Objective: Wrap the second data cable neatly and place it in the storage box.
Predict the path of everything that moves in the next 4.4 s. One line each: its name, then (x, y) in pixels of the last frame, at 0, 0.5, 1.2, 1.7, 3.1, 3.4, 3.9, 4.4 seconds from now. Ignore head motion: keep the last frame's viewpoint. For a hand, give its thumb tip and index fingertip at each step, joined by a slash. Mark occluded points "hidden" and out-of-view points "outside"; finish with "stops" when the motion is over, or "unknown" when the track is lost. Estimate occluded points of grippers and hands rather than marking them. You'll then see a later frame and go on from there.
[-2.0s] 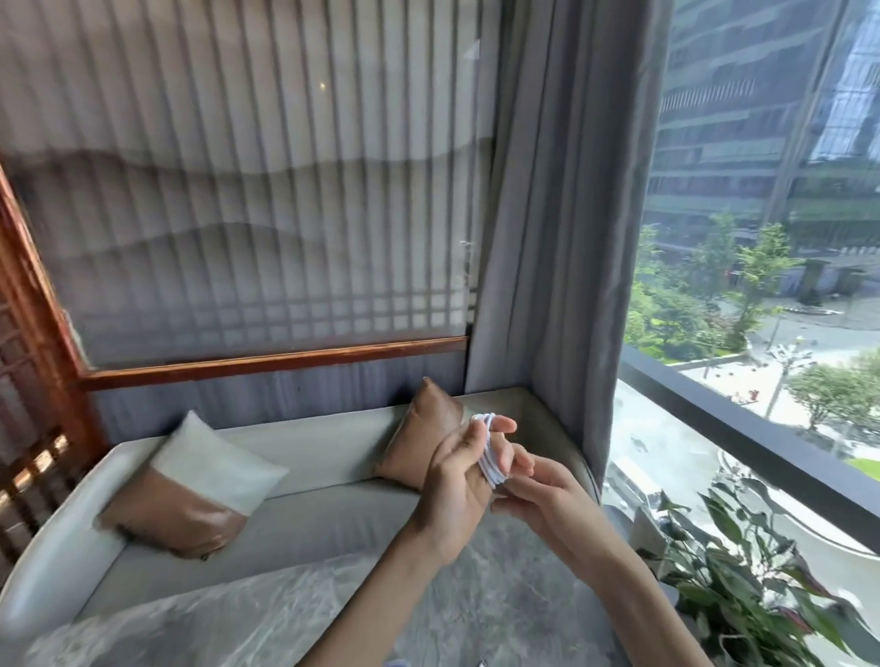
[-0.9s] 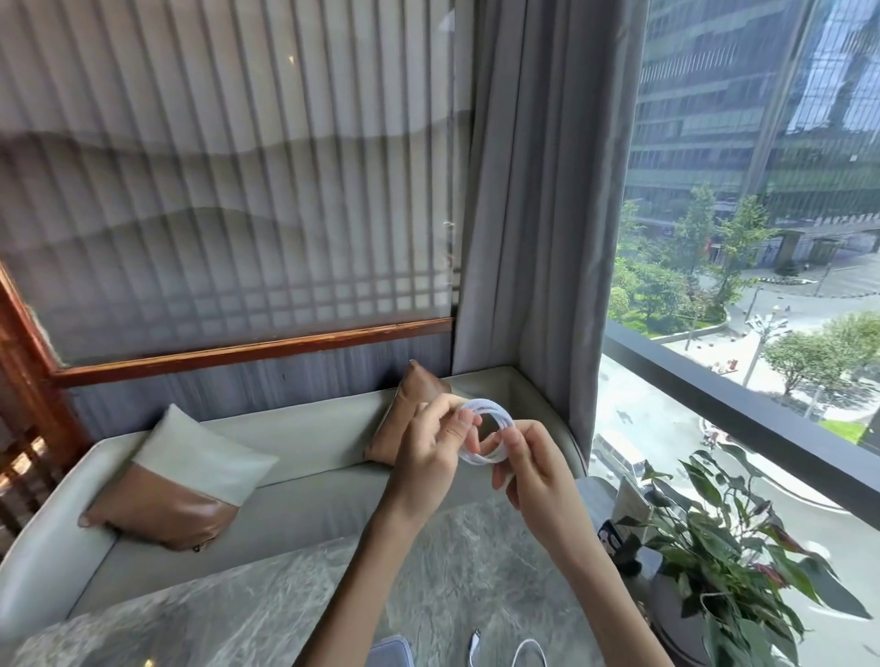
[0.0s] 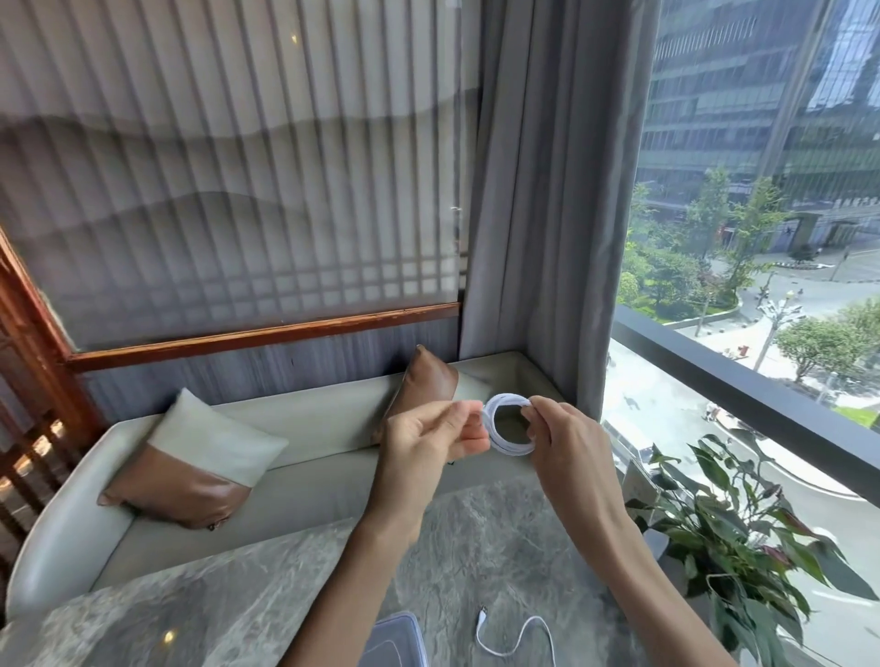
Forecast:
white data cable: (509, 424) (498, 426) (490, 458) (461, 482) (483, 507) (480, 472) (493, 489) (490, 480)
left hand: (463, 403)/(482, 408) (497, 420)/(506, 412) (470, 489)/(452, 467) (407, 475)/(403, 473) (468, 471)/(491, 459) (471, 472)/(481, 465) (476, 458)/(484, 460) (477, 455)/(489, 457)
right hand: (534, 406)/(540, 435) (523, 411)/(500, 421) (502, 424)/(499, 442) (484, 461)/(488, 482) (479, 515)/(463, 475) (483, 488)/(476, 482) (505, 471)/(486, 450) (474, 494)/(452, 511)

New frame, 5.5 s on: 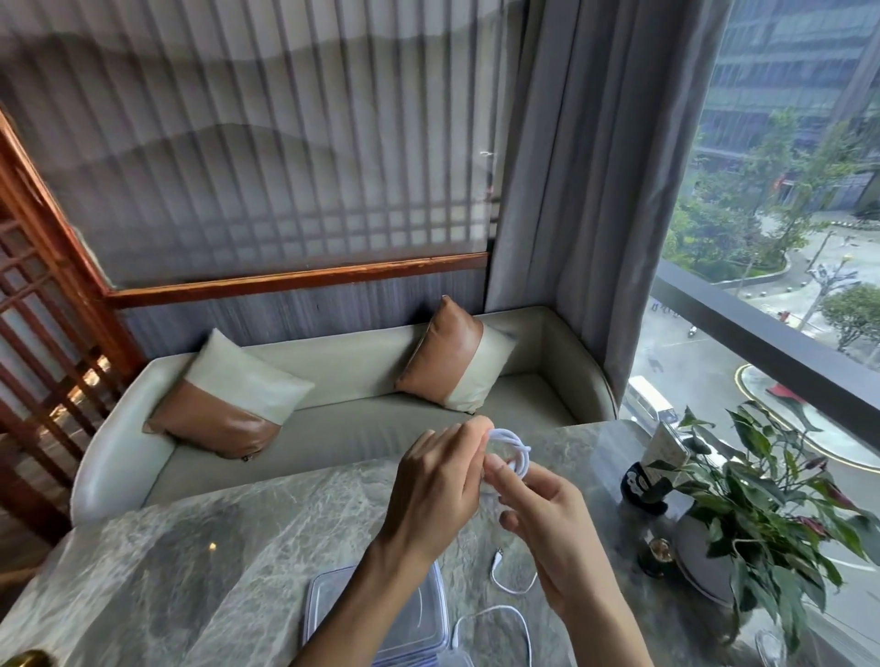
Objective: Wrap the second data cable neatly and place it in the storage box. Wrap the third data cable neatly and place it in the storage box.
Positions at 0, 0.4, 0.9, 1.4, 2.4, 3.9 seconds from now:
white data cable: (506, 455) (527, 444) (531, 448) (452, 514) outside outside
left hand: (482, 435)/(489, 429) (516, 437)/(513, 426) (528, 421)/(533, 415) (443, 488)/(454, 477) outside (380, 654)/(383, 614)
right hand: (484, 461)/(472, 473) (518, 453)/(531, 469) (556, 457)/(523, 420) (473, 529)/(454, 509) outside (472, 652)/(464, 651)

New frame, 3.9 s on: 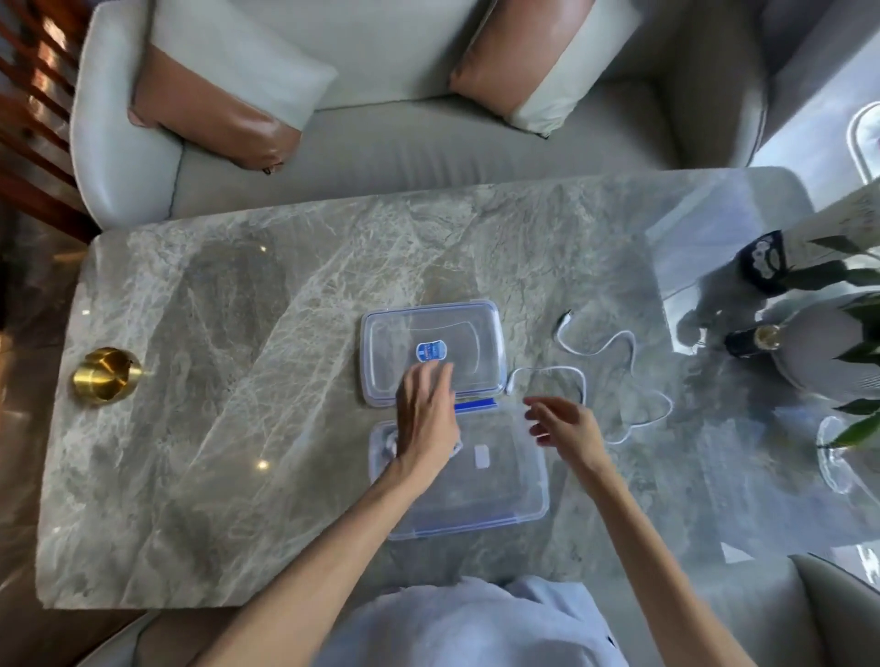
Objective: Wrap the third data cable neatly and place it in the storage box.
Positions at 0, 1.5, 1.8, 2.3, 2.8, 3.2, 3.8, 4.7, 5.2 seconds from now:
right hand: (537, 410)/(527, 406) outside unknown

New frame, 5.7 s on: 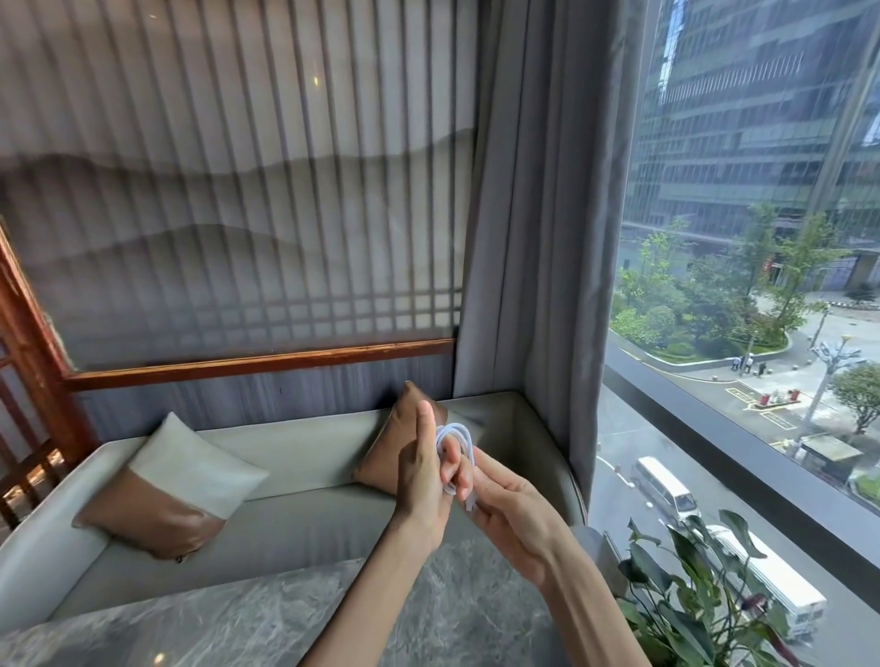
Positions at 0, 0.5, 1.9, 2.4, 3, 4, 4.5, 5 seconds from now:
white data cable: (455, 458) (458, 452) (466, 462) (473, 450) (445, 465) (476, 482) (430, 522) (397, 558)
left hand: (427, 402)/(443, 473) (419, 407)/(448, 440) (411, 443)/(418, 443) (459, 455)/(457, 442) (449, 474)/(444, 463) (468, 502)/(463, 512) (381, 550)/(364, 568) (376, 516)/(387, 530)
right hand: (465, 469)/(442, 464) (484, 453)/(461, 450) (487, 446)/(480, 450) (508, 436)/(496, 444) (472, 454)/(462, 438) (486, 452)/(470, 452) (437, 478)/(424, 484) (411, 527)/(400, 543)

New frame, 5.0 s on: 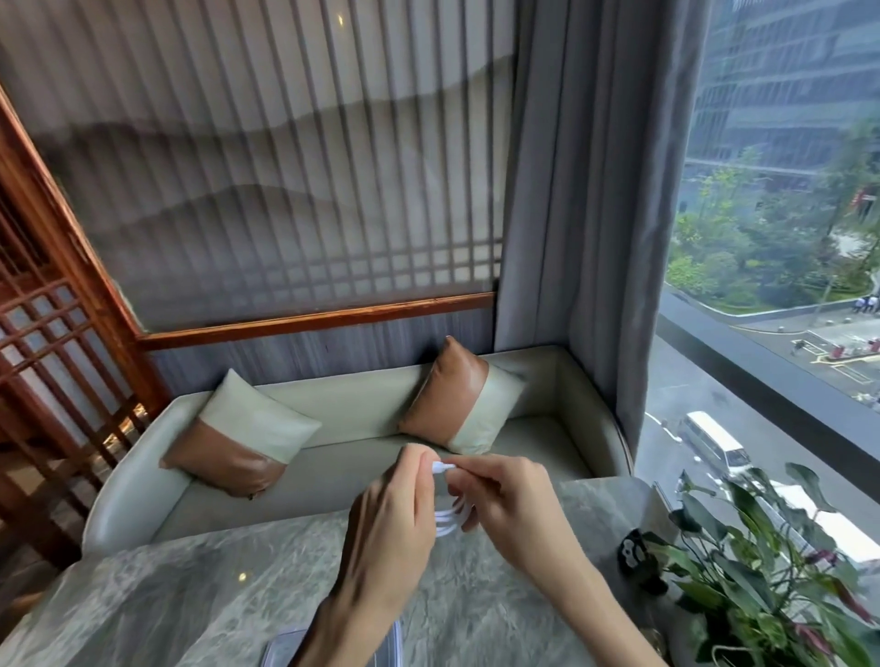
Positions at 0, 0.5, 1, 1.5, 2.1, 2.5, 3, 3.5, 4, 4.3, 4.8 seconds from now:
white data cable: (445, 499) (456, 504) (457, 526) (472, 532) (472, 531) (473, 508) (503, 496) (509, 503) (489, 502) (453, 526) (303, 638)
left hand: (424, 459)/(435, 473) (429, 451)/(431, 493) (436, 483)/(442, 509) (452, 478)/(468, 505) (450, 504)/(474, 475) (442, 471)/(458, 477) (468, 457)/(490, 450) (490, 464)/(499, 469) (470, 461)/(482, 466) (454, 502)/(456, 500) (291, 620)/(304, 610)
right hand: (458, 470)/(448, 485) (467, 462)/(463, 463) (467, 514)/(452, 501) (479, 513)/(452, 502) (492, 522)/(469, 487) (458, 557)/(457, 496) (531, 472)/(512, 464) (540, 468)/(533, 459) (494, 506)/(480, 515) (476, 528)/(457, 532) (330, 622)/(312, 636)

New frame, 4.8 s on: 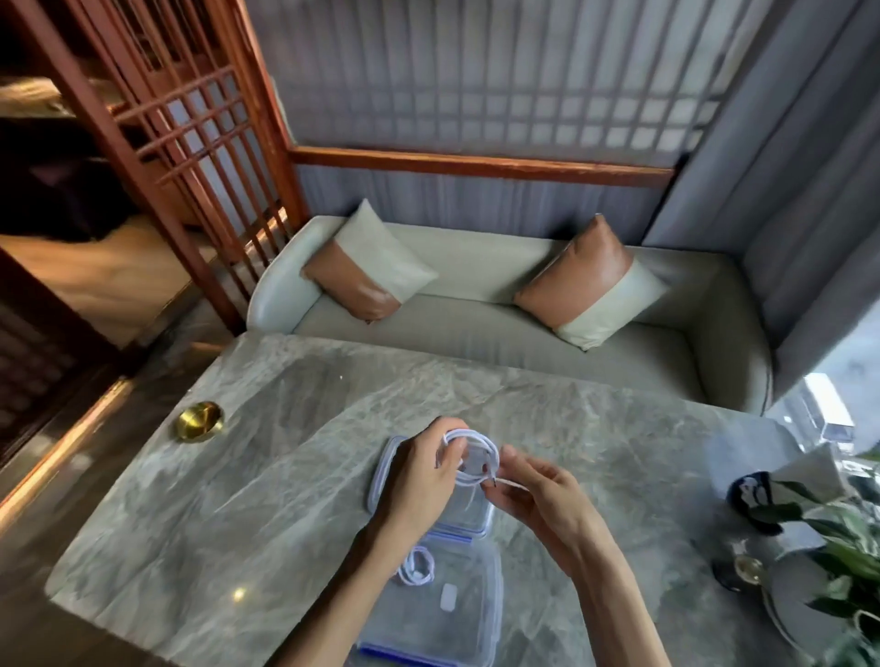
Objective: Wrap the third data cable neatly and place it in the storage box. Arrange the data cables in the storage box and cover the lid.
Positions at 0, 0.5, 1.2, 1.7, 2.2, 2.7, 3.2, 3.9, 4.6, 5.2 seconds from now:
white data cable: (470, 458) (434, 542) (448, 572) (447, 574) (417, 572) (414, 544) (398, 547) (399, 556) (436, 559) (451, 574)
left hand: (461, 440)/(473, 437) (360, 523)/(353, 503) (342, 561)/(365, 515) (350, 555)/(359, 513) (431, 538)/(435, 545) (412, 533)/(424, 503) (385, 562)/(404, 558) (398, 551)/(415, 548) (388, 536)/(399, 526) (378, 536)/(382, 540)
right hand: (496, 454)/(479, 459) (436, 558)/(437, 560) (450, 580)/(457, 586) (444, 586)/(446, 585) (425, 583)/(430, 577) (434, 556)/(432, 547) (405, 547)/(409, 540) (411, 554)/(415, 547) (446, 565)/(450, 559) (452, 585)/(462, 588)

